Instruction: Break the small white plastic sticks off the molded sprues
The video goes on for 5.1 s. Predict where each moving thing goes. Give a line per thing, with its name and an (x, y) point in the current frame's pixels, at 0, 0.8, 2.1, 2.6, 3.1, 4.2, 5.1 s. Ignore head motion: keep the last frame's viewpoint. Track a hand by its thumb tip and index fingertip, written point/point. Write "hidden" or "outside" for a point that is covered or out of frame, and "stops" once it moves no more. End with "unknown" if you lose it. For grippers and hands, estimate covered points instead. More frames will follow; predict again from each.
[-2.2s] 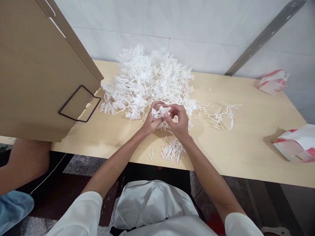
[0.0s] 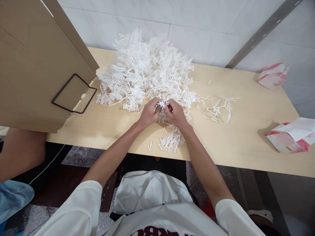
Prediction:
white plastic sprue with small sticks: (162, 106) (163, 106) (161, 106) (160, 105) (161, 108) (161, 106) (165, 113)
left hand: (160, 105)/(163, 105) (163, 106)/(162, 104) (158, 108)/(162, 103) (161, 105)/(161, 103) (159, 109)/(162, 105) (163, 106)/(164, 104) (158, 116)/(165, 111)
right hand: (164, 106)/(166, 109) (167, 106)/(167, 108) (164, 105)/(163, 101) (167, 107)/(164, 105) (163, 107)/(164, 102) (164, 106)/(165, 106) (169, 112)/(170, 115)

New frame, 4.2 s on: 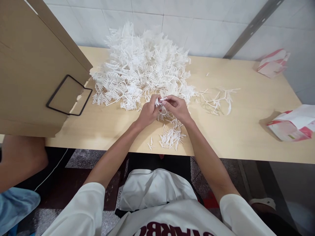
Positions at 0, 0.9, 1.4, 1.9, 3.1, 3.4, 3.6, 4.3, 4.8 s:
white plastic sprue with small sticks: (159, 103) (163, 110) (159, 104) (158, 102) (159, 104) (159, 104) (158, 104) (156, 103) (155, 101)
left hand: (161, 103)/(162, 101) (157, 113)/(164, 108) (158, 104)/(161, 101) (159, 101)/(159, 100) (165, 101)/(161, 104) (165, 101)/(161, 105) (163, 100)/(160, 102) (162, 98)/(160, 101) (157, 97)/(156, 95)
right hand: (162, 102)/(163, 102) (168, 108)/(169, 111) (162, 100)/(162, 101) (164, 101)/(163, 100) (163, 103)/(164, 106) (162, 103)/(164, 107) (160, 103)/(161, 105) (162, 105)/(164, 109) (160, 104)/(162, 102)

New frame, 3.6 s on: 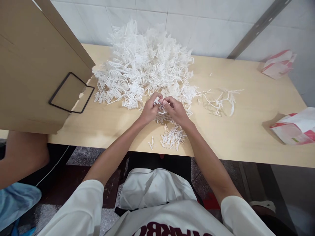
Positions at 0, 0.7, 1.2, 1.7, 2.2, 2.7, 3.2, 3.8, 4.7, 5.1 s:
left hand: (164, 99)/(162, 102) (164, 98)/(162, 100) (159, 96)/(158, 95) (163, 99)/(163, 99) (162, 102)/(163, 104) (164, 106)/(163, 107) (162, 100)/(159, 104) (160, 106)/(160, 108) (163, 105)/(162, 107) (166, 101)/(162, 105)
right hand: (162, 102)/(162, 105) (163, 104)/(165, 108) (162, 103)/(164, 101) (162, 101)/(162, 100) (167, 101)/(167, 101) (169, 106)/(170, 105) (163, 102)/(163, 101) (165, 108)/(164, 107) (165, 108)/(167, 108) (168, 104)/(169, 106)

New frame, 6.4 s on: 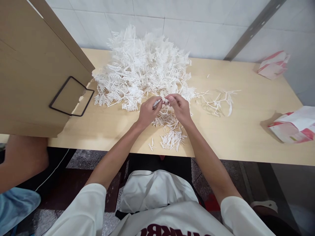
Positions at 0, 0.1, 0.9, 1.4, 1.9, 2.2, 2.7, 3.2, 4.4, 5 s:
left hand: (162, 102)/(163, 101) (162, 102)/(163, 101) (161, 104)/(161, 103) (164, 104)/(164, 103) (162, 103)/(163, 102) (163, 107)/(163, 107) (161, 103)/(160, 102) (163, 105)/(163, 103) (167, 104)/(160, 96) (168, 104)/(164, 105)
right hand: (169, 97)/(166, 99) (168, 97)/(166, 100) (168, 104)/(167, 106) (165, 99)/(164, 101) (164, 102)/(165, 102) (167, 107)/(166, 105) (172, 103)/(168, 103) (164, 103)/(162, 103) (163, 104)/(162, 102) (171, 98)/(170, 98)

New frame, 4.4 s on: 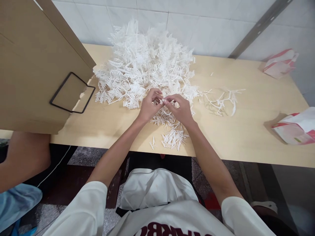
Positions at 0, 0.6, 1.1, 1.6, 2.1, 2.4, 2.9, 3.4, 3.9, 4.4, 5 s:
white plastic sprue with small sticks: (162, 102) (166, 106) (166, 102) (167, 107) (167, 106) (167, 108) (165, 104) (163, 99) (160, 97) (164, 101) (166, 102)
left hand: (169, 102)/(162, 94) (170, 102)/(165, 103) (169, 102)/(166, 102) (170, 105)/(165, 107) (168, 103)/(164, 106) (168, 105)/(164, 107) (167, 97)/(162, 93) (164, 98)/(156, 87) (163, 96)/(159, 95) (166, 102)/(167, 103) (165, 102)/(166, 103)
right hand: (165, 102)/(164, 100) (173, 95)/(172, 96) (166, 101)/(166, 98) (173, 95)/(172, 99) (166, 100)/(166, 98) (168, 97)/(168, 102) (169, 96)/(166, 97) (171, 97)/(175, 98) (163, 101)/(164, 93) (165, 102)/(164, 95) (168, 101)/(166, 99)

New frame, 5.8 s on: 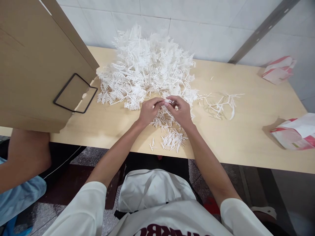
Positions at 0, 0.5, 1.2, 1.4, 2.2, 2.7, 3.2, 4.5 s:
white plastic sprue with small sticks: (167, 102) (165, 106) (165, 107) (163, 105) (166, 109) (164, 104) (163, 108) (165, 105)
left hand: (164, 102)/(166, 102) (164, 105)/(166, 105) (164, 98)/(162, 101) (159, 94)/(158, 97) (165, 106)/(166, 107) (167, 100)/(164, 101) (165, 100)/(162, 104) (166, 100)/(165, 97)
right hand: (164, 104)/(165, 100) (166, 104)/(166, 104) (168, 103)/(169, 101) (170, 102)/(170, 100) (169, 107)/(170, 109) (167, 101)/(166, 100) (165, 104)/(164, 105) (169, 100)/(168, 99)

